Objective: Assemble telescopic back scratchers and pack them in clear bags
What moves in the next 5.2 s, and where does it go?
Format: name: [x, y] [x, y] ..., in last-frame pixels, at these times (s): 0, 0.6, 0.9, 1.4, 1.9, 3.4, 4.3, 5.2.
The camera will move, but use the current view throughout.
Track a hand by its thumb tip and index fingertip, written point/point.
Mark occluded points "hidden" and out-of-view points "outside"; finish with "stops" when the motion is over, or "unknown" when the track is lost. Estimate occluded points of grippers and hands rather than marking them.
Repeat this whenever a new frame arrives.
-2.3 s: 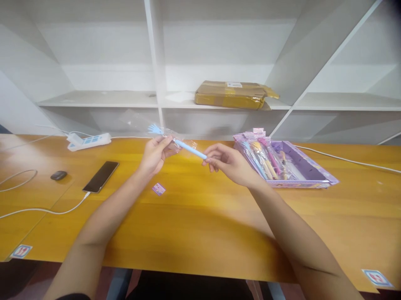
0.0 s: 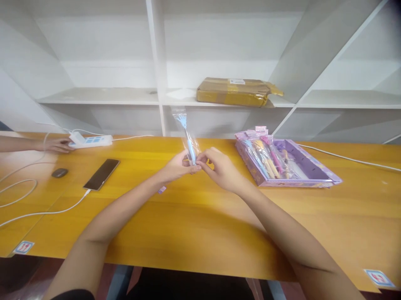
blue telescopic back scratcher: [189, 141] [188, 142] [188, 143] [201, 161] [193, 187] [193, 190] [187, 199] [186, 197]
clear plastic bag: [187, 139] [187, 140] [187, 140] [202, 162] [194, 183] [194, 186] [188, 197] [187, 197]
small purple label card: [162, 190] [162, 190] [162, 190] [162, 190] [160, 187] [169, 170] [190, 161] [198, 156]
left hand: [202, 168]/[199, 158] [201, 164]/[198, 160] [201, 164]/[197, 164] [203, 188]/[201, 187] [158, 183]/[155, 173] [172, 175]/[170, 169] [194, 160]/[191, 164] [191, 157]/[188, 157]
right hand: [198, 162]/[200, 165] [196, 160]/[199, 156] [196, 161]/[201, 162] [202, 156]/[204, 158] [186, 178]/[192, 178] [186, 182]/[192, 181] [190, 165]/[191, 161] [196, 157]/[197, 157]

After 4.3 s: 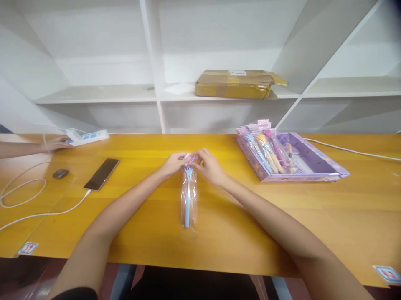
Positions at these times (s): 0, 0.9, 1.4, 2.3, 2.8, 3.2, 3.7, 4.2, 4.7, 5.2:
blue telescopic back scratcher: [188, 197] [187, 195] [186, 194] [188, 200] [190, 203] [189, 202] [192, 200] [190, 198] [191, 191] [194, 179]
clear plastic bag: [189, 195] [187, 195] [187, 195] [189, 200] [190, 203] [189, 202] [193, 199] [190, 197] [191, 191] [195, 178]
small purple label card: [189, 158] [196, 153] [192, 155] [194, 150] [190, 156] [189, 160] [195, 161] [191, 158] [187, 155] [183, 150]
left hand: [194, 157]/[191, 161] [190, 154]/[187, 154] [190, 151]/[190, 154] [188, 151]/[193, 156] [186, 152]/[193, 154] [185, 149]/[193, 150] [197, 162]/[199, 161] [197, 161]/[197, 160] [190, 154]/[190, 157] [181, 151]/[182, 153]
right hand: [190, 163]/[191, 158] [196, 154]/[198, 154] [197, 152]/[198, 152] [198, 150]/[200, 150] [198, 155]/[192, 154] [195, 159]/[190, 156] [200, 151]/[199, 153] [196, 158]/[196, 160] [195, 158]/[197, 159] [188, 174]/[192, 174]

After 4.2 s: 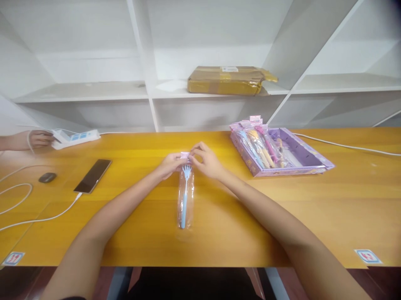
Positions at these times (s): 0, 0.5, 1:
blue telescopic back scratcher: [185, 197] [186, 190] [189, 178]
clear plastic bag: [185, 196] [186, 189] [189, 176]
small purple label card: [185, 157] [181, 153] [177, 148]
left hand: [191, 159]/[191, 158] [184, 152]/[184, 155] [175, 149]/[176, 152]
right hand: [190, 157]/[190, 158] [189, 156]/[191, 157] [182, 173]/[186, 173]

